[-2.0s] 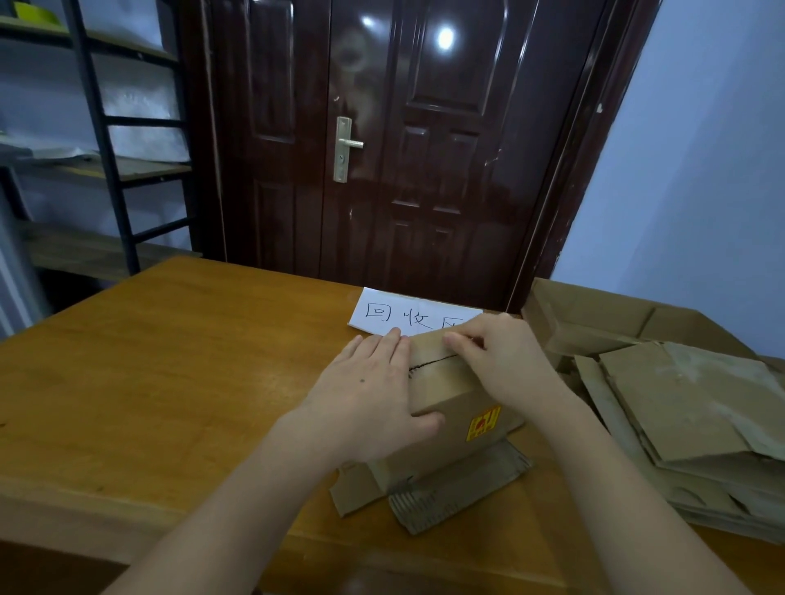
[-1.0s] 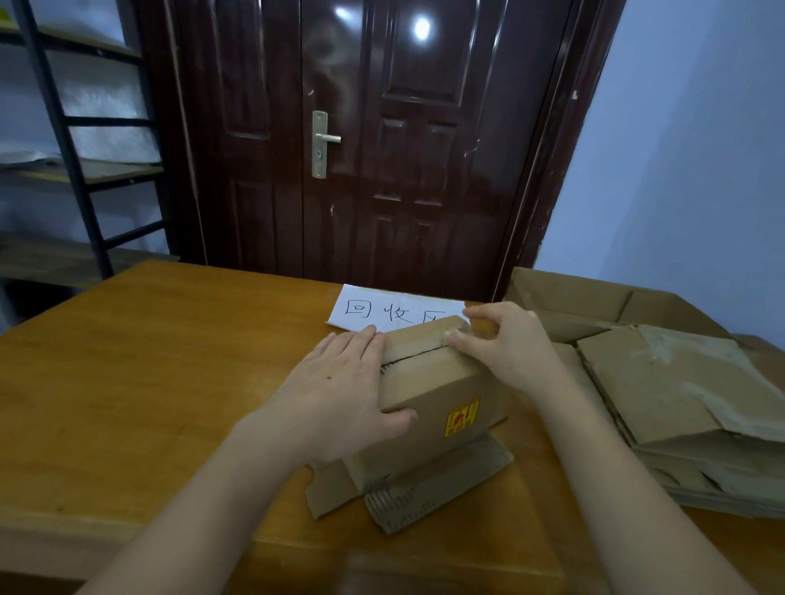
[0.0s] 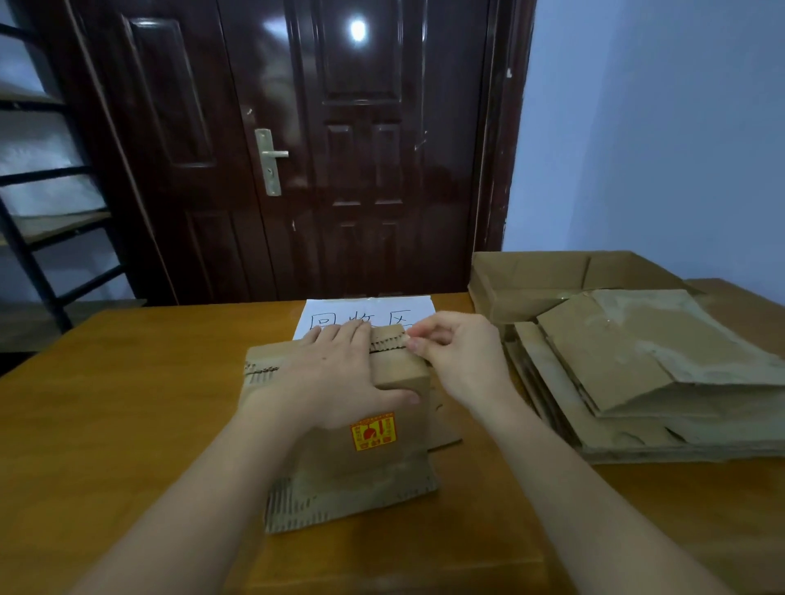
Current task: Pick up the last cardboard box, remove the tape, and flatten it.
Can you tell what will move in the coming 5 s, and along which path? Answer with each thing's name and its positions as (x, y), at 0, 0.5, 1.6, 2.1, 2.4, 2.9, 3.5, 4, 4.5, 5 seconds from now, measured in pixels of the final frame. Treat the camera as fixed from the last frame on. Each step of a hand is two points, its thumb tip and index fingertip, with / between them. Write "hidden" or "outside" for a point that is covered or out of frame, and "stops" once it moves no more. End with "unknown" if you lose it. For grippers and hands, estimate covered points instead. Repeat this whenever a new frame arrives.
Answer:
small cardboard box with yellow sticker: (350, 420) (346, 422) (346, 421) (346, 422) (344, 425) (346, 423) (341, 421) (343, 423) (334, 426) (323, 438)
strip of clear tape: (407, 337) (413, 343) (425, 376) (428, 376) (430, 376) (458, 316) hidden hidden hidden hidden
left hand: (421, 393)/(369, 320) (415, 396)/(370, 325) (416, 395)/(372, 323) (416, 395)/(371, 325) (416, 396)/(371, 326) (415, 394)/(371, 329) (416, 391)/(374, 327) (415, 394)/(367, 341) (306, 410)/(295, 339) (274, 442)/(293, 399)
right hand: (407, 338)/(408, 329) (421, 346)/(413, 333) (425, 393)/(414, 384) (423, 348)/(426, 335) (416, 378)/(418, 379) (459, 300)/(454, 305) (511, 291)/(507, 291) (375, 351)/(369, 311) (367, 385)/(363, 340) (364, 429)/(349, 390)

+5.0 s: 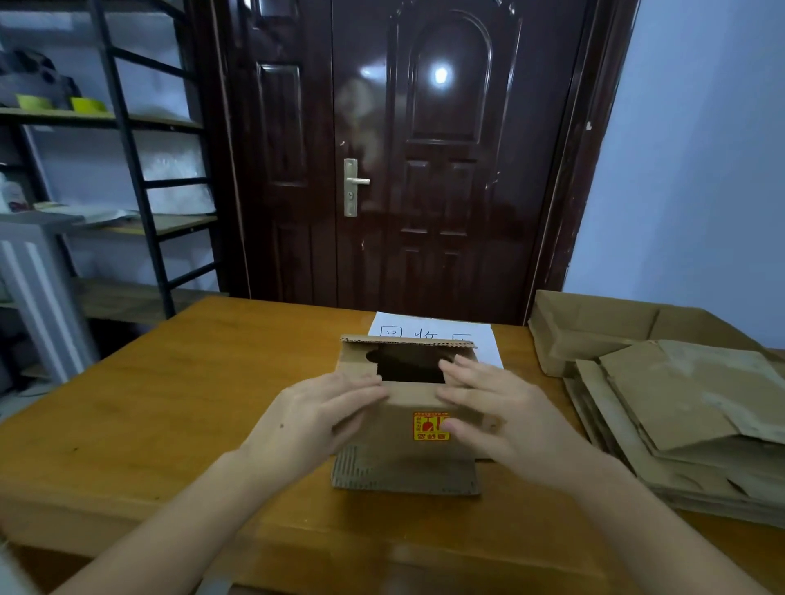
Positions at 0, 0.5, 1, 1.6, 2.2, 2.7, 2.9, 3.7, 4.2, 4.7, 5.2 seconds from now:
small cardboard box with yellow sticker: (408, 420) (408, 413) (410, 414) (409, 402) (411, 407) (408, 403) (409, 402) (413, 400) (412, 398) (417, 404) (464, 423)
left hand: (366, 417)/(386, 385) (377, 394)/(381, 365) (401, 386)/(397, 353) (407, 393)/(375, 324) (413, 397)/(417, 358) (357, 349)/(355, 330) (384, 350)/(359, 313) (400, 353)/(385, 320) (400, 355)/(384, 321) (415, 384)/(404, 322) (529, 450)/(523, 398)
right hand: (447, 416)/(433, 385) (435, 409)/(425, 372) (436, 409)/(427, 372) (417, 399)/(420, 328) (411, 400)/(422, 330) (412, 399)/(422, 331) (413, 400)/(422, 332) (460, 377)/(466, 336) (465, 377)/(470, 330) (474, 349)/(485, 331) (507, 363)/(508, 346)

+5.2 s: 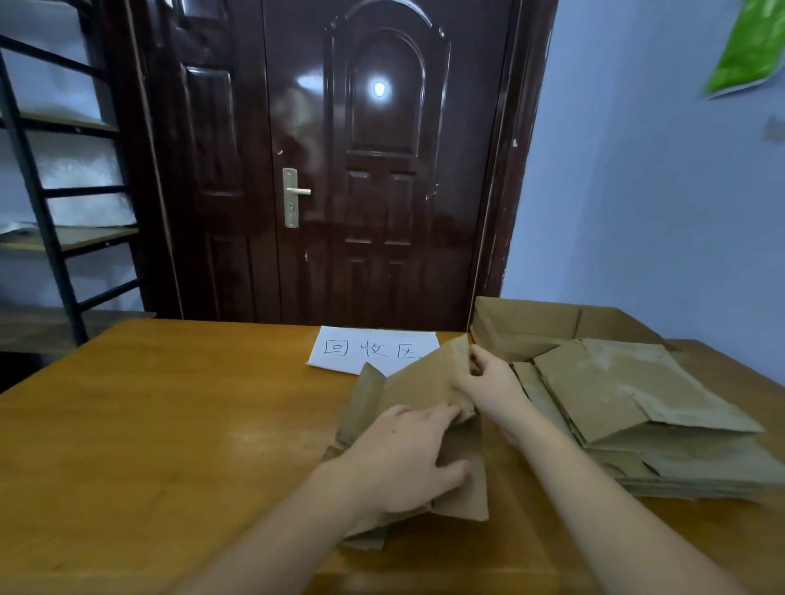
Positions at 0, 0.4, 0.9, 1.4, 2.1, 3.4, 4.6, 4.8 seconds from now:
small cardboard box with yellow sticker: (411, 436) (428, 447) (430, 441) (410, 451) (436, 476) (368, 444) (632, 383) (636, 417)
left hand: (473, 457)/(466, 406) (466, 411)/(467, 392) (390, 388)/(380, 356) (366, 400)/(356, 371) (410, 442)/(379, 402) (325, 436)/(291, 408) (594, 384)/(538, 341) (599, 411)/(560, 376)
right hand: (450, 372)/(451, 354) (465, 391)/(469, 356) (480, 381)/(484, 347) (430, 416)/(444, 362) (453, 462)/(460, 411) (399, 440)/(428, 401) (693, 384)/(698, 361) (693, 430)/(696, 408)

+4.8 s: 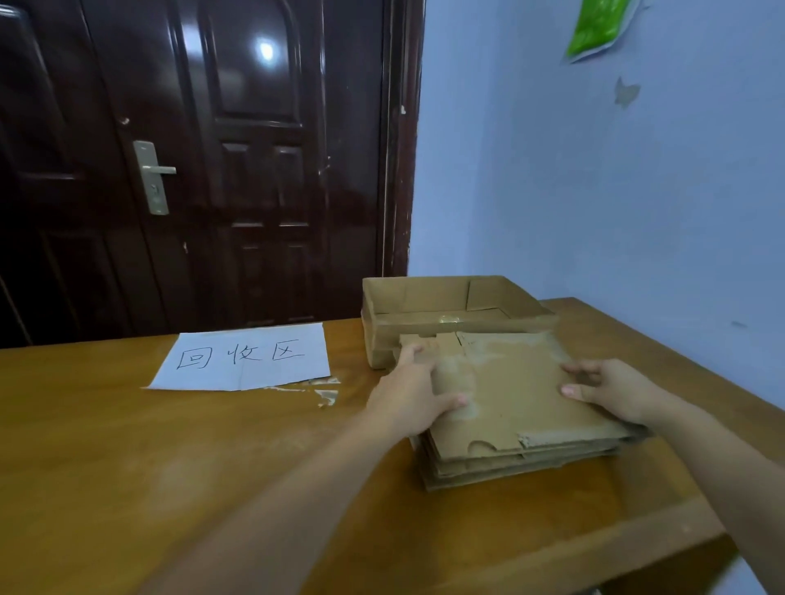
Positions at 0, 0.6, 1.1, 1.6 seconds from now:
small cardboard box with yellow sticker: (509, 390) (502, 399) (500, 398) (410, 437)
stack of flattened cardboard boxes: (515, 448) (515, 448) (511, 452) (412, 512)
left hand: (469, 394)/(436, 359) (466, 387)/(430, 371) (461, 387)/(427, 368) (349, 425)/(323, 401)
right hand: (559, 394)/(563, 370) (526, 382)/(557, 356) (528, 372)/(559, 369) (439, 410)/(485, 390)

